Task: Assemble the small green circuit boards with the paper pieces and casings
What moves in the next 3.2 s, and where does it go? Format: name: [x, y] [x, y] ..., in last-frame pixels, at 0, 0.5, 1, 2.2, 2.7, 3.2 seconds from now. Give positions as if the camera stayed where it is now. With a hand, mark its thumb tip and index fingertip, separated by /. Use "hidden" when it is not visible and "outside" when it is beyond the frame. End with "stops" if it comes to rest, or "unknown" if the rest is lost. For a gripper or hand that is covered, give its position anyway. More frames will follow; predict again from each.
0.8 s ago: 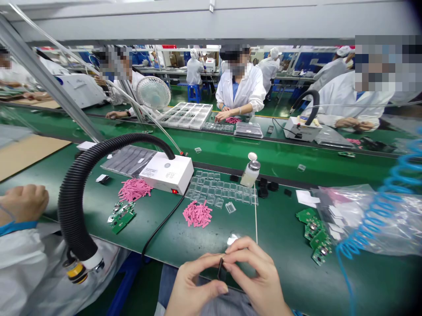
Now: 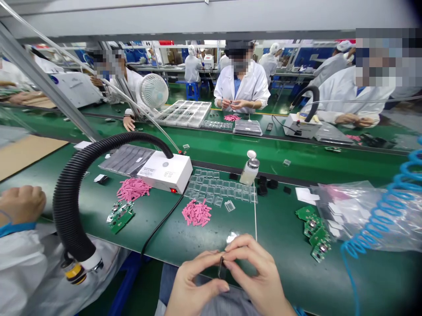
small dark glass display panel: [221, 268] [222, 268] [211, 253] [197, 224] [194, 226] [192, 228]
left hand: [228, 287]/[224, 258] [227, 288]/[223, 260] [209, 255]/[216, 244] [193, 223]/[198, 216] unknown
right hand: [229, 259]/[225, 262] [230, 261]/[228, 268] [239, 245]/[242, 253] [268, 167]/[268, 165] [243, 154]/[244, 151] [248, 219]/[248, 206]

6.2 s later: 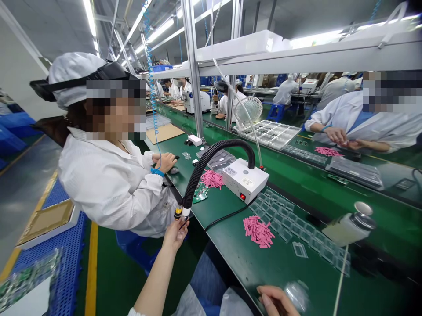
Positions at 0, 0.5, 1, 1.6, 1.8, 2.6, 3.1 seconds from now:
small dark glass display panel: hidden hidden hidden [272, 286] [279, 284] [257, 302] [262, 302]
clear plastic casing: hidden [176, 252] [211, 283] [252, 303] [248, 295] [255, 302] [261, 303]
left hand: [181, 214]/[184, 214] [184, 229]/[186, 229] [232, 258]/[231, 256] [275, 281]/[284, 296] [262, 253]/[282, 285] [261, 249]/[278, 291] [264, 248]/[273, 284]

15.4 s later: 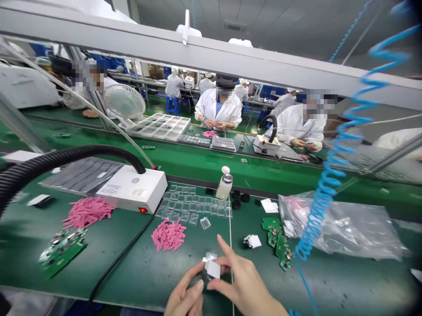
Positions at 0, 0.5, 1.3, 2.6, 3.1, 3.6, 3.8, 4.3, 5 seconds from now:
small dark glass display panel: hidden hidden hidden hidden hidden [173, 304] [176, 297] [179, 305] [152, 308]
clear plastic casing: hidden hidden hidden hidden hidden [173, 305] [176, 298] [179, 306] [152, 309]
black holder with white paper piece: [213, 269] [197, 285] [196, 295] [188, 283] [191, 278] [206, 271] [197, 286] [203, 273] [154, 276]
left hand: [198, 278]/[205, 265] [193, 283]/[202, 289] [191, 290]/[200, 299] [180, 281]/[186, 292] [183, 282]/[193, 274] [170, 272]/[180, 264] [174, 273]/[179, 260] [180, 275]/[188, 267] [151, 278]/[157, 268]
right hand: [212, 283]/[217, 235] [193, 304]/[199, 253] [201, 282]/[193, 283] [215, 254]/[217, 248] [192, 290]/[195, 275] [206, 282]/[205, 262] [198, 297]/[193, 280] [202, 281]/[207, 258] [181, 246]/[177, 252]

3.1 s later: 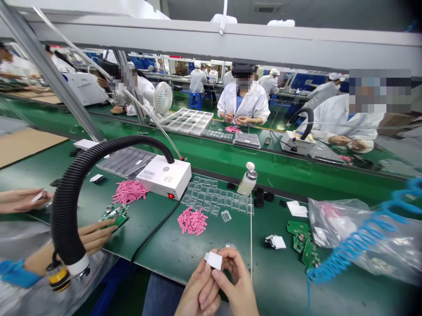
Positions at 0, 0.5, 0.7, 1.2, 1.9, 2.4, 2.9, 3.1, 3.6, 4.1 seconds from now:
small dark glass display panel: hidden [197, 278] [200, 273] [203, 280] [180, 277] [165, 276] [184, 271] [188, 274] [192, 278] [194, 281]
clear plastic casing: hidden [197, 279] [200, 274] [203, 281] [180, 278] [165, 277] [184, 272] [188, 275] [192, 279] [194, 282]
black holder with white paper piece: [214, 261] [228, 258] [219, 268] [225, 259] [181, 251] [167, 246] [187, 241] hidden hidden hidden
left hand: [207, 262]/[215, 257] [195, 251]/[203, 246] [198, 253]/[203, 243] [204, 255]/[211, 250] [179, 252]/[184, 245] [163, 245]/[171, 240] [182, 237]/[191, 235] [187, 241]/[192, 240] [193, 245]/[197, 243] [198, 247]/[199, 248]
right hand: [214, 271]/[217, 258] [228, 267]/[227, 249] [220, 278]/[216, 262] [224, 265]/[229, 246] [204, 231]/[200, 235] [201, 232]/[202, 236] [195, 260]/[191, 263] [192, 263]/[189, 268] [193, 265]/[190, 271] [194, 268]/[193, 274]

